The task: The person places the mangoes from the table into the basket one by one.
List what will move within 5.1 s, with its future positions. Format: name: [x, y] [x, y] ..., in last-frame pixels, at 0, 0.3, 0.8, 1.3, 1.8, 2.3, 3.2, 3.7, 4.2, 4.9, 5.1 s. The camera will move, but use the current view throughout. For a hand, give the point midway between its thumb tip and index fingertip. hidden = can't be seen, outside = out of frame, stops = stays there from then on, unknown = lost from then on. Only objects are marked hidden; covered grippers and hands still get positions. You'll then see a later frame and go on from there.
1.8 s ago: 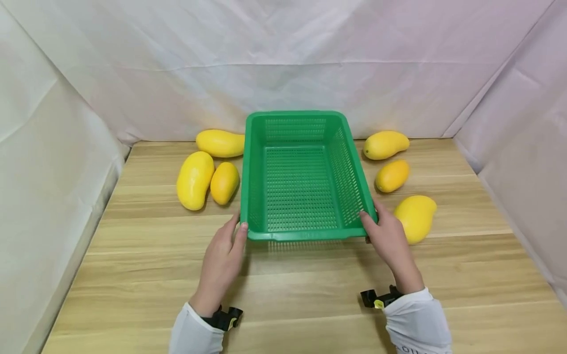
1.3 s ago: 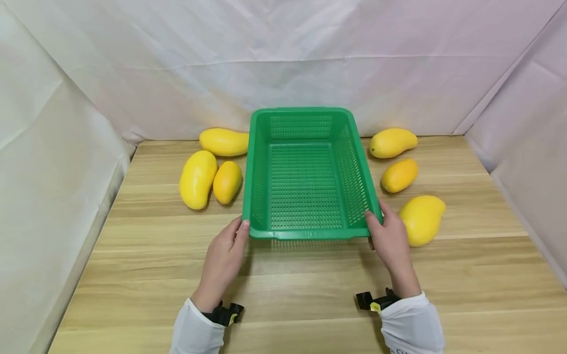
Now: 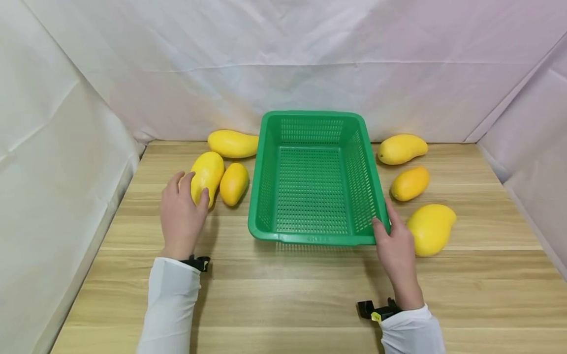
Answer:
large long yellow mango: [206, 178] [206, 178] [206, 178] [206, 178] [205, 177] [205, 178] [203, 178] [202, 179] [196, 174] [223, 159] [234, 156]
left hand: [197, 183] [190, 177] [188, 176] [199, 180] [203, 180] [200, 184] [197, 182] [193, 181] [186, 177] [211, 167] [221, 164]
right hand: [383, 207] [382, 207] [382, 208] [382, 208] [382, 208] [381, 209] [377, 218] stops

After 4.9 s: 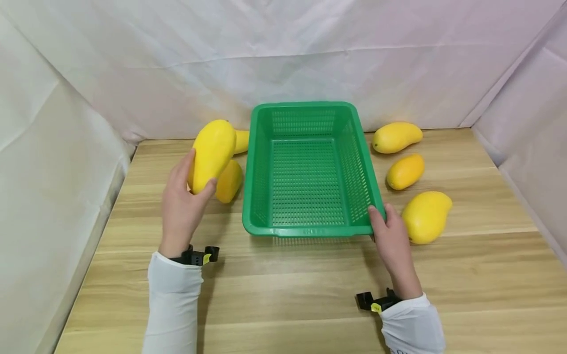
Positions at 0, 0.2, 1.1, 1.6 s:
large long yellow mango: [212, 155] [222, 151] [262, 122] [285, 113]
left hand: [202, 164] [212, 161] [250, 133] [273, 120]

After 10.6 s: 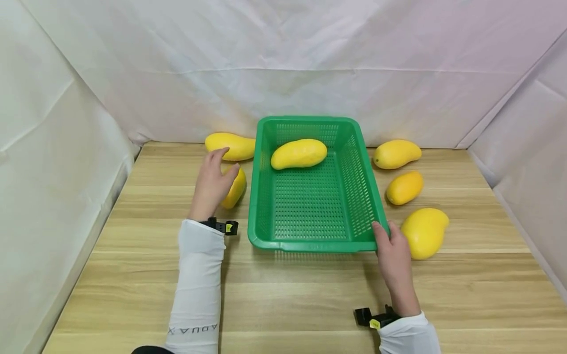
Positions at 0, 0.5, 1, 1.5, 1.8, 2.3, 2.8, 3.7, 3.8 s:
small orange-yellow mango: [232, 187] [232, 187] [233, 183] [231, 183] [227, 174] [223, 156] [235, 146] [270, 145] [272, 141]
left hand: [232, 156] [232, 170] [235, 176] [233, 177] [228, 167] [226, 149] [241, 140] [278, 140] [280, 138]

